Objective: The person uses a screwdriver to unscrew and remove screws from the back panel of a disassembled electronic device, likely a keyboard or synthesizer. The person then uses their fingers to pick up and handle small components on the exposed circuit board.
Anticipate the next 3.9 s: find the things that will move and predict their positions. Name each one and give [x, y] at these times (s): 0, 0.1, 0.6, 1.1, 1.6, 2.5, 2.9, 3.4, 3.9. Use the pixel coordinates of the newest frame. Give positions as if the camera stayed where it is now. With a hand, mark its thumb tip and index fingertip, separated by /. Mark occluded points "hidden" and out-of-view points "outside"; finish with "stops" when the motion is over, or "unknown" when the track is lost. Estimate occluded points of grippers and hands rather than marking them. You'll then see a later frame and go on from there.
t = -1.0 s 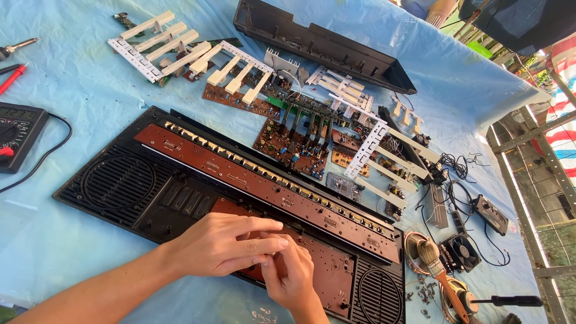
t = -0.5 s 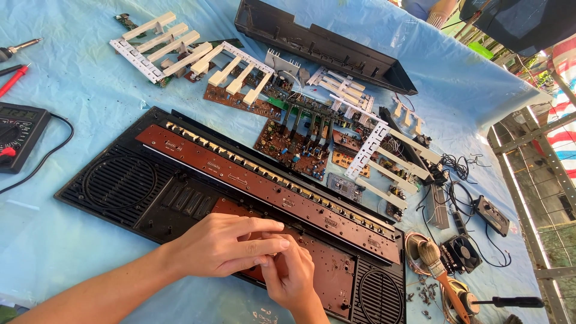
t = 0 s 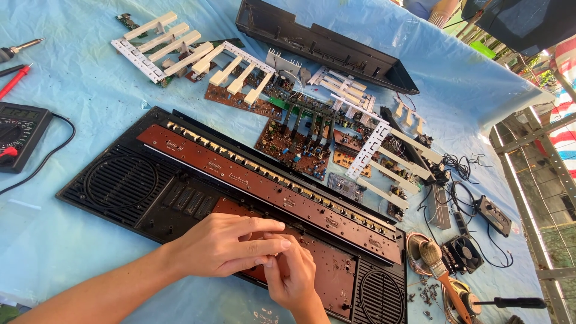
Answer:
right hand: [270, 256]/[267, 241] [270, 255]/[268, 239] [270, 255]/[267, 241] [271, 255]/[267, 244] [271, 254]/[267, 243] [270, 255]/[268, 240] [267, 255]/[268, 243] [259, 257]/[274, 254] [262, 250]/[270, 249]

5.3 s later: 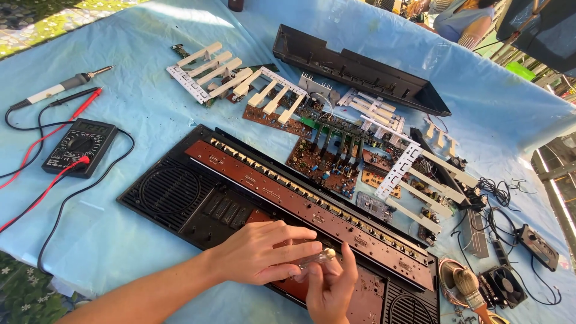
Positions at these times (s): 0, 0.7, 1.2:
left hand: [298, 271]/[316, 249] [294, 257]/[312, 234] [293, 253]/[311, 230]
right hand: [316, 269]/[345, 246] [316, 263]/[328, 246] [313, 265]/[318, 248]

